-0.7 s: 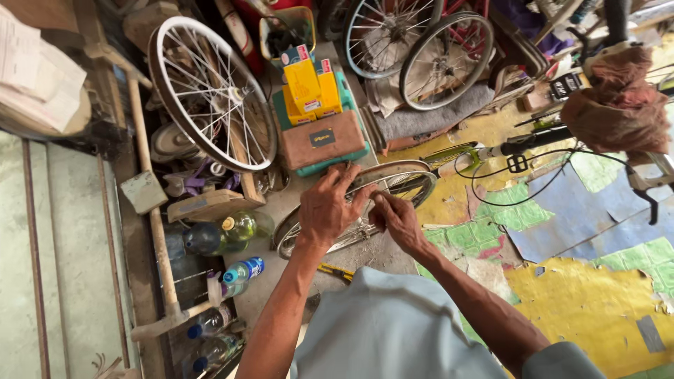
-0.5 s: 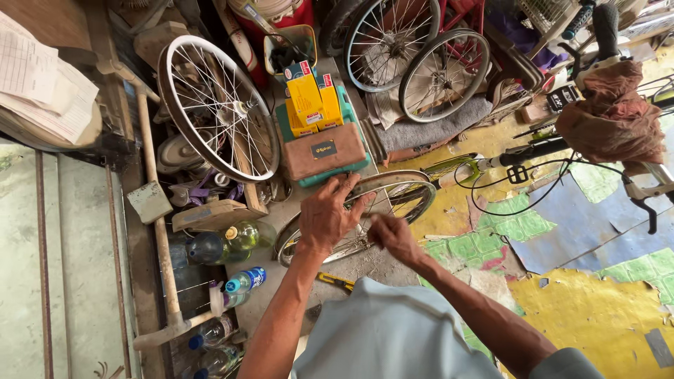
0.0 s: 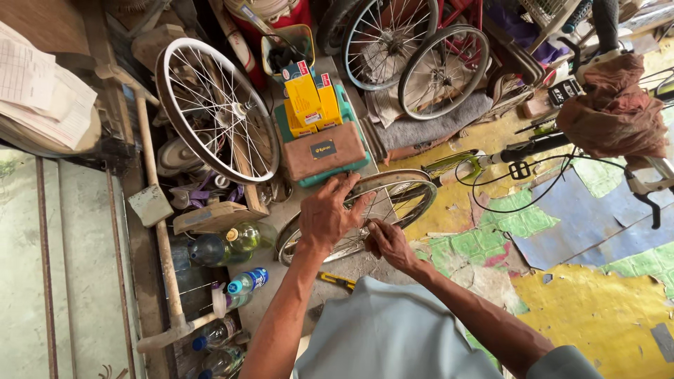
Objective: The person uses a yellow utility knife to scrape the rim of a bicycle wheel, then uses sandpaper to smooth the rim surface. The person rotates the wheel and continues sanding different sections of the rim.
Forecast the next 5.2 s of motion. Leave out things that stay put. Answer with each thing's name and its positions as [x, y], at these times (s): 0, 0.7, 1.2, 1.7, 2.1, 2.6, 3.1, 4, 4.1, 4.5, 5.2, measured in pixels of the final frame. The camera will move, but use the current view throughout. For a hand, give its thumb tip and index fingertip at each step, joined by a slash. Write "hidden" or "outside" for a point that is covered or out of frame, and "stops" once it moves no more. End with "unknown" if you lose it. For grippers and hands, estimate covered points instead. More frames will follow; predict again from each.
small piece of sandpaper: [368, 224] [371, 201] [365, 218] [365, 217] [360, 215] hidden hidden hidden [359, 221] stops
left hand: [372, 196]/[356, 174] [357, 187]/[338, 169] [372, 194]/[355, 172] [349, 176]/[350, 173] [358, 181]/[358, 178] [362, 184]/[360, 187] [362, 179]/[355, 191] [359, 173]/[351, 190] [355, 175]/[348, 191] [353, 171]/[347, 188] [362, 178]/[356, 192]
right hand: [368, 222]/[366, 236] [380, 208]/[369, 201] [370, 221]/[362, 229] [381, 224]/[371, 213] [359, 216]/[355, 216] [360, 225]/[357, 228] [359, 221]/[356, 223] [357, 222]/[353, 217] [364, 230]/[358, 218] [362, 227]/[355, 214] [362, 217]/[361, 224]

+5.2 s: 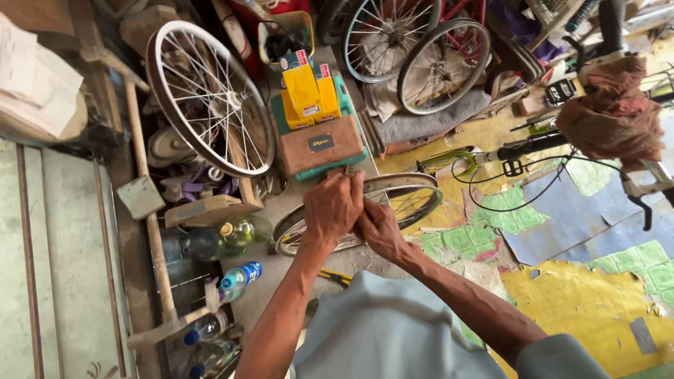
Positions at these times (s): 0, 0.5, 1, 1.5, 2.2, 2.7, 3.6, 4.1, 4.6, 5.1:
small piece of sandpaper: [355, 212] [356, 211] [350, 209] [354, 204] [366, 191] [375, 182] [381, 207] [402, 169] [409, 170] [401, 165]
left hand: [361, 174]/[353, 188] [352, 162]/[343, 181] [342, 161]/[334, 177] [349, 170]/[340, 181] [360, 179]/[338, 182] [372, 179]/[347, 181] [375, 180]/[351, 185] [370, 182]/[348, 182] stops
right hand: [358, 212]/[357, 220] [366, 228]/[360, 208] [354, 224]/[353, 203] [356, 221]/[354, 197] [340, 219]/[339, 202] [375, 196]/[369, 183] [384, 223]/[383, 200] [403, 184]/[403, 168] [410, 191]/[411, 174] [395, 182]/[401, 166]

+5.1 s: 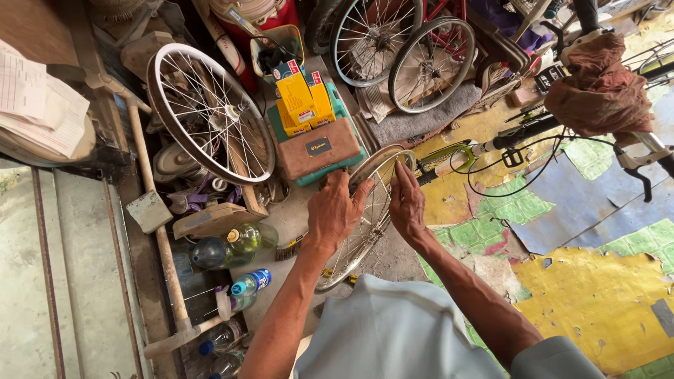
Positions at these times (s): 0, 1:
small piece of sandpaper: [399, 162] [383, 199]
left hand: [371, 182]/[348, 185] [351, 173]/[334, 183]
right hand: [395, 179]/[399, 162] [386, 212]/[384, 197]

